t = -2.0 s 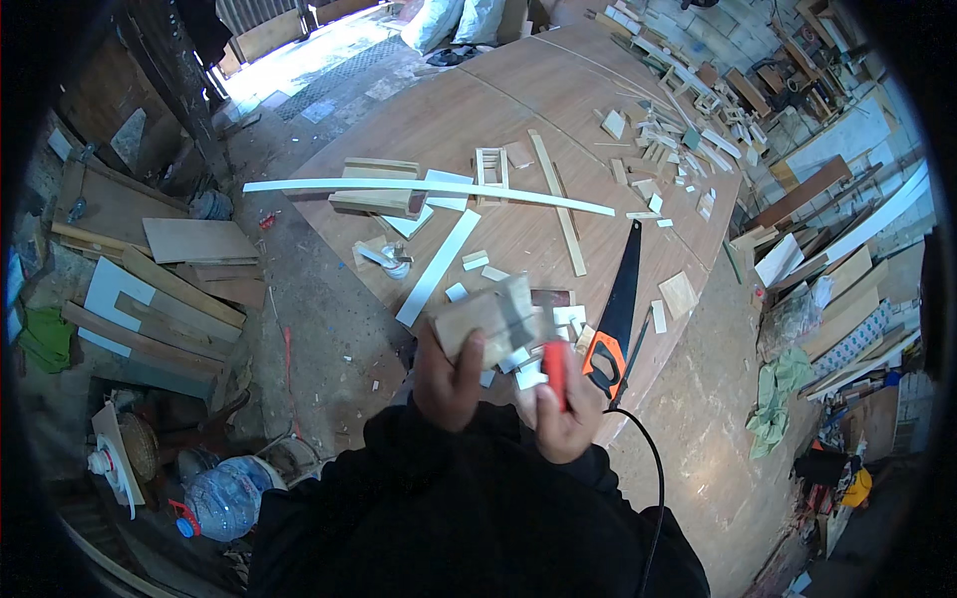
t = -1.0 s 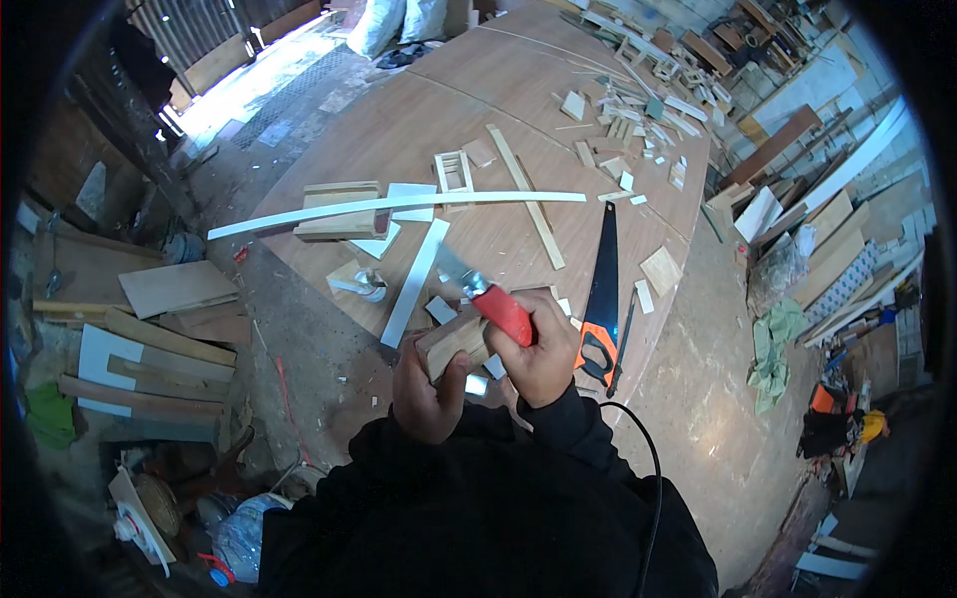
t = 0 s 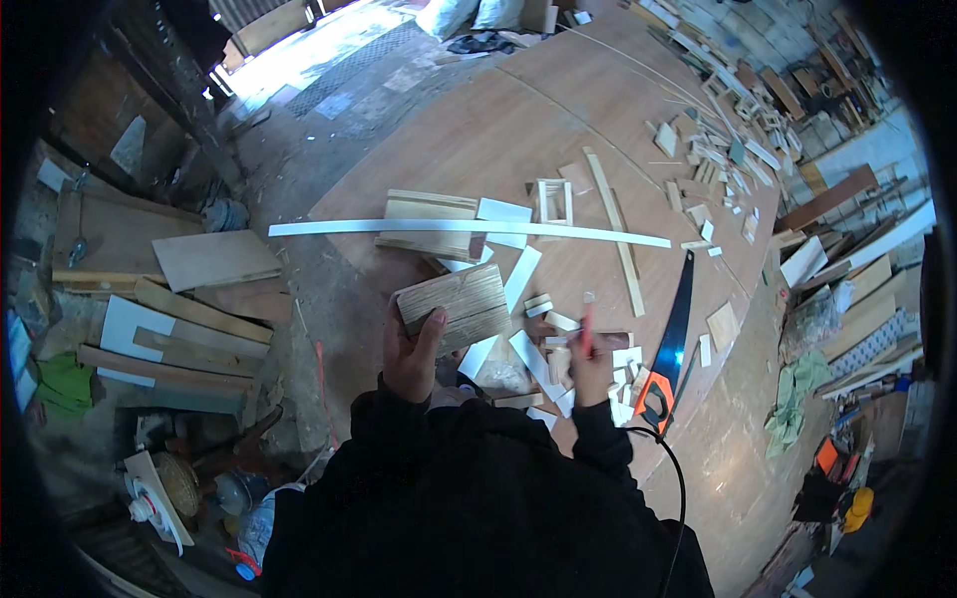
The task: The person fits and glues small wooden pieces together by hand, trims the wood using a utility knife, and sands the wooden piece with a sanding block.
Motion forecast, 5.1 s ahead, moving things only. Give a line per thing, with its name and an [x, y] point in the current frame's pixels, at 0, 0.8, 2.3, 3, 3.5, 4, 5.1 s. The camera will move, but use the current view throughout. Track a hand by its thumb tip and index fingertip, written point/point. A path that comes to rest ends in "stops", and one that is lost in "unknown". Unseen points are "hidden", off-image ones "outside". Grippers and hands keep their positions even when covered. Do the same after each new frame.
grooved wooden block assembly: [453, 308] [476, 297] [516, 355] [475, 320] [471, 330] [495, 323] [495, 283]
red utility knife: [588, 326] [578, 309] [589, 321] [606, 287] [590, 296] [588, 295] [584, 273]
left hand: [440, 314]/[430, 291] [464, 313]/[452, 282] [518, 294]/[510, 332] [494, 273]/[510, 319] [495, 285]/[519, 317] [477, 295]/[486, 299] [482, 272]/[476, 263]
right hand: [568, 343]/[570, 335] [573, 327]/[584, 317] [593, 358]/[592, 323] [608, 309]/[603, 298] [593, 318]/[589, 306] [585, 311]/[598, 298] [586, 301]/[594, 279]

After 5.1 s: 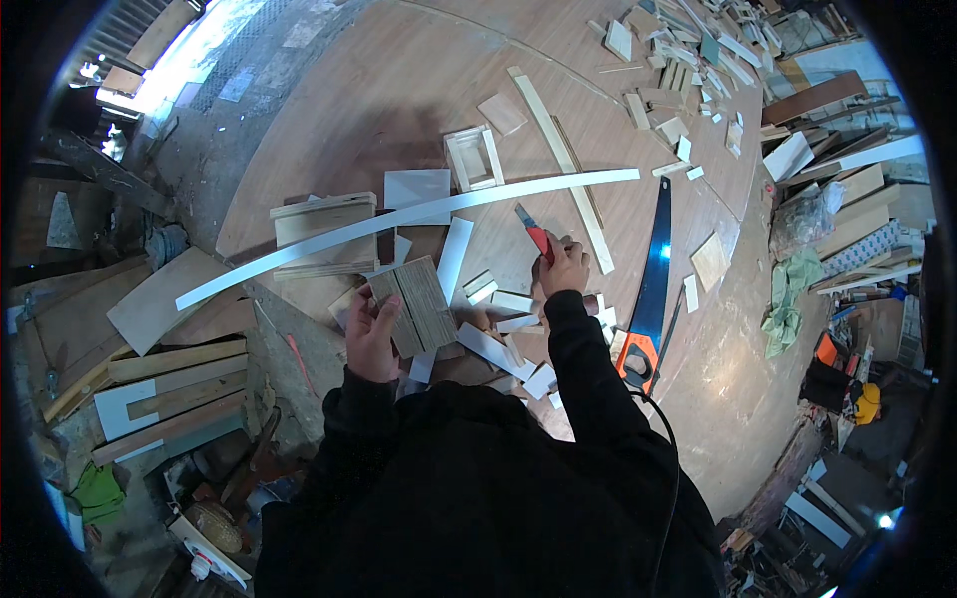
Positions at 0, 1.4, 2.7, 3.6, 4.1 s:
grooved wooden block assembly: [413, 306] [491, 398] [491, 472] [444, 402] [472, 371]
small white-edged wooden piece: [511, 302] [548, 434] [550, 506] [612, 374] [563, 395]
left hand: [392, 300]/[385, 284] [457, 410]/[463, 371] [464, 466]/[461, 452] [423, 399]/[424, 369] [462, 358]/[460, 347]
right hand: [545, 261]/[551, 234] [523, 428]/[525, 435] [506, 488]/[515, 516] [611, 375]/[616, 369] [557, 399]/[563, 386]

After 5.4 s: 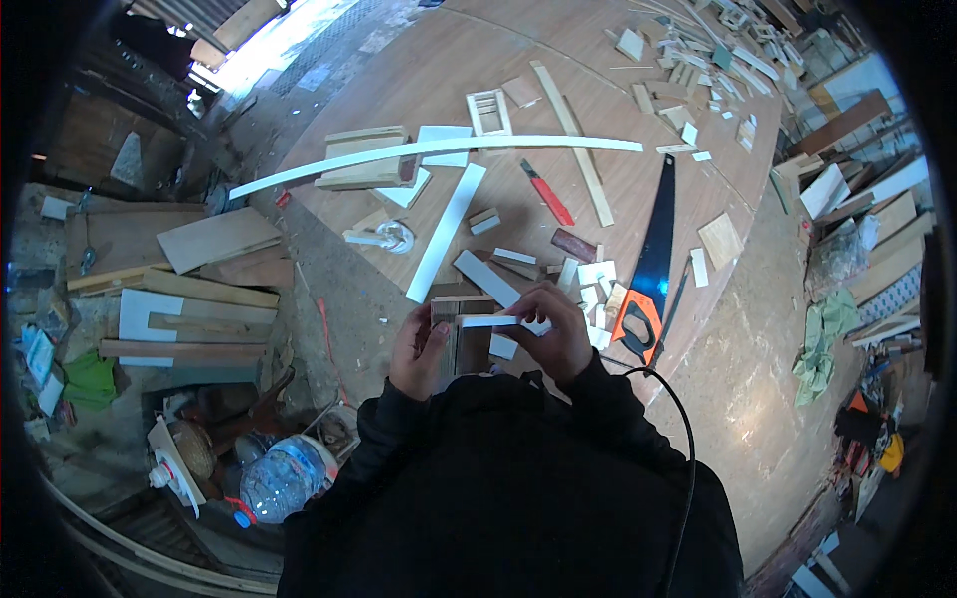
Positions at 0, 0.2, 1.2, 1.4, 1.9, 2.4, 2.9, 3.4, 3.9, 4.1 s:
grooved wooden block assembly: [464, 332] [477, 329] [468, 349] [468, 353] [432, 390] [436, 387] [462, 389] [459, 378] [452, 400] [448, 400]
small white-edged wooden piece: [487, 321] [490, 313] [479, 363] [477, 366] [519, 304] [503, 321] [487, 354] [473, 391] [465, 417] [461, 417]
left hand: [442, 327]/[439, 303] [454, 332]/[449, 302] [464, 380]/[435, 340] [463, 389]/[435, 340] [404, 346]/[447, 342] [400, 325]/[487, 338] [456, 366]/[475, 339] [478, 414]/[475, 347] [474, 434]/[466, 360] [470, 432]/[465, 360]
right hand: [507, 327]/[516, 314] [520, 327]/[518, 305] [512, 353]/[506, 336] [512, 351]/[502, 337] [529, 340]/[531, 325] [515, 353]/[515, 330] [512, 363]/[508, 342] [509, 374]/[499, 366] [500, 395]/[503, 391] [496, 397]/[498, 391]

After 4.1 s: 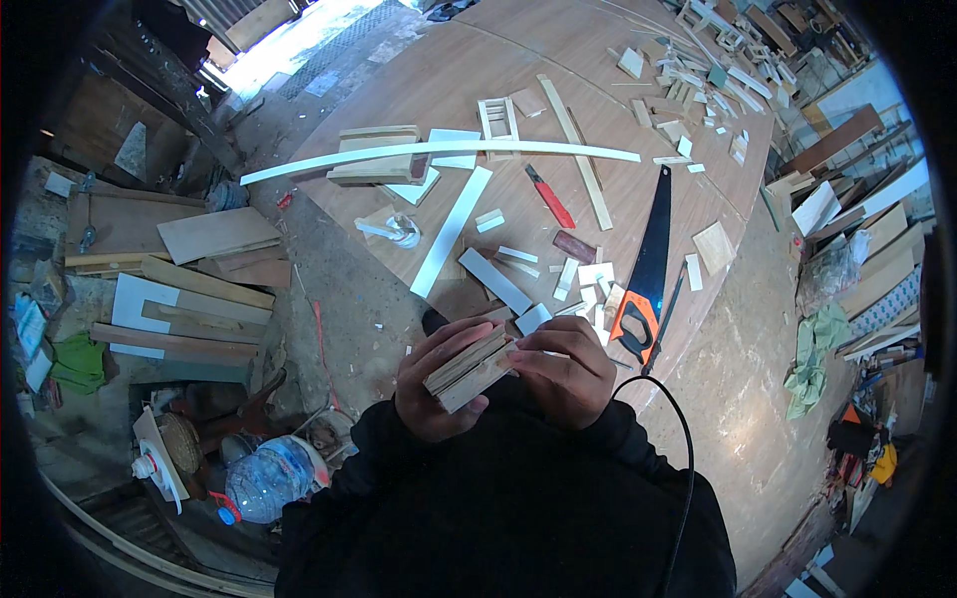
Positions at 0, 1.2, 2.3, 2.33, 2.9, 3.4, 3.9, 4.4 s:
grooved wooden block assembly: [467, 363] [465, 384] [449, 378] [449, 378] [438, 364] [443, 369] [467, 332] [436, 286]
small white-edged wooden piece: [478, 381] [476, 398] [535, 329] [534, 329] [537, 339] [544, 324] [590, 297] [660, 333]
left hand: [487, 398]/[485, 323] [484, 413]/[484, 338] [428, 360]/[464, 326] [428, 359]/[463, 325] [450, 375]/[452, 327] [395, 323]/[457, 330] [453, 289]/[477, 271] [438, 245]/[453, 242]
right hand: [512, 365]/[518, 352] [510, 383]/[509, 380] [560, 355]/[526, 336] [560, 355]/[525, 335] [563, 350]/[522, 332] [551, 335]/[536, 313] [589, 311]/[591, 297] [664, 328]/[660, 334]

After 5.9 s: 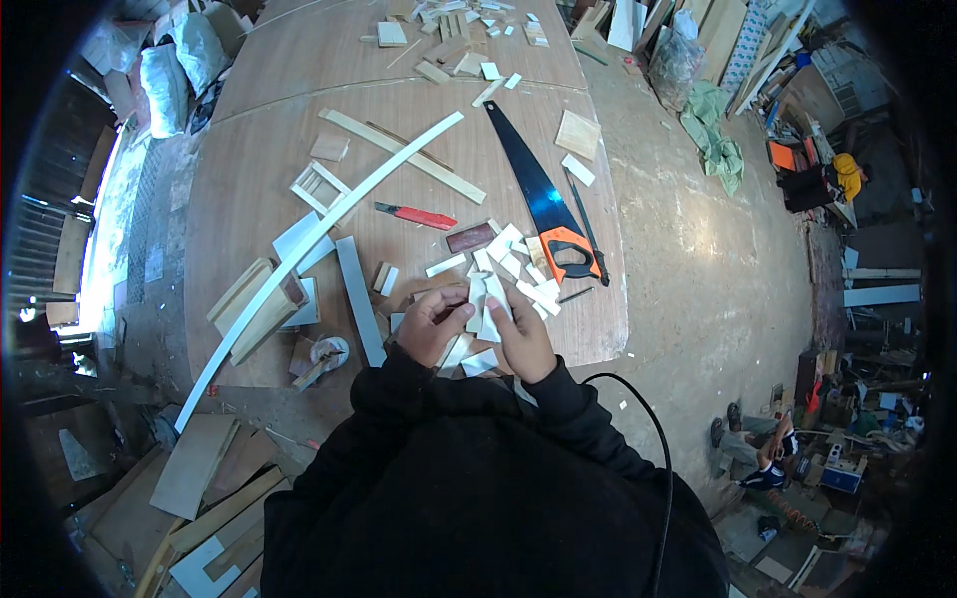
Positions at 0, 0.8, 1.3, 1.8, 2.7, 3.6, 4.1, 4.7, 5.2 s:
small white-edged wooden piece: [496, 303] [469, 311] [461, 308] [462, 305] [509, 284] hidden hidden hidden hidden
small pale wooden piece: [476, 300] [455, 305] [451, 304] [440, 298] [377, 366] [452, 403] [509, 367] [515, 381] [455, 400]
dark red sanding block: [470, 238] [470, 238] [470, 238] [470, 238] [470, 238] [493, 236] [548, 322] [546, 364] [559, 334]
left hand: [471, 313]/[473, 301] [458, 320]/[449, 298] [450, 328]/[442, 303] [439, 323]/[435, 298] [370, 365]/[389, 350] [463, 399]/[453, 384] [515, 378]/[502, 359] [529, 385]/[514, 370] [451, 424]/[454, 398]
right hand: [482, 310]/[481, 295] [475, 301]/[469, 283] [457, 340]/[466, 293] [461, 335]/[465, 296] [505, 285]/[503, 276] [491, 244]/[503, 231] [562, 345]/[537, 294] [564, 383]/[534, 347] [573, 349]/[544, 322]

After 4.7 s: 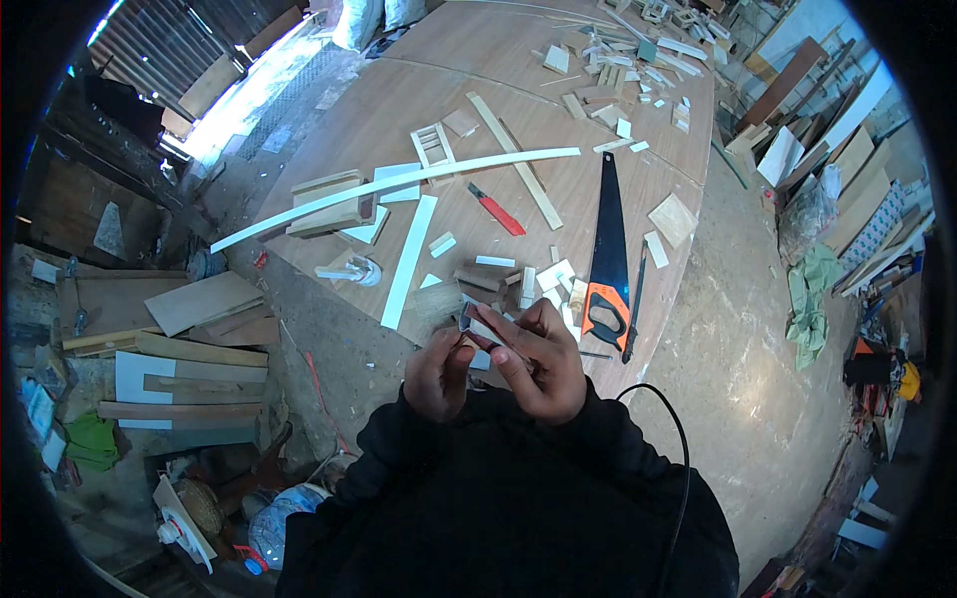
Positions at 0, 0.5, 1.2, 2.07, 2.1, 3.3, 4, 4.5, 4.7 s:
small pale wooden piece: [465, 342] [404, 313] [462, 349] [466, 347] [465, 345] [457, 328] [462, 336] [461, 333] [455, 325]
dark red sanding block: [490, 330] [519, 317] [492, 291] [513, 284] [507, 294] [484, 288] [478, 306] [502, 299] [492, 298]
left hand: [473, 350]/[471, 335] [385, 320]/[407, 316] [438, 332]/[472, 362] [447, 344]/[465, 358] [449, 345]/[465, 354] [458, 337]/[460, 325] [475, 342]/[469, 329] [465, 344]/[464, 323] [461, 334]/[454, 312]
right hand: [495, 357]/[491, 312] [523, 337]/[514, 303] [492, 327]/[487, 280] [506, 331]/[493, 286] [516, 328]/[505, 281] [497, 302]/[480, 275] [486, 322]/[477, 290] [491, 339]/[507, 270] [487, 337]/[509, 266]

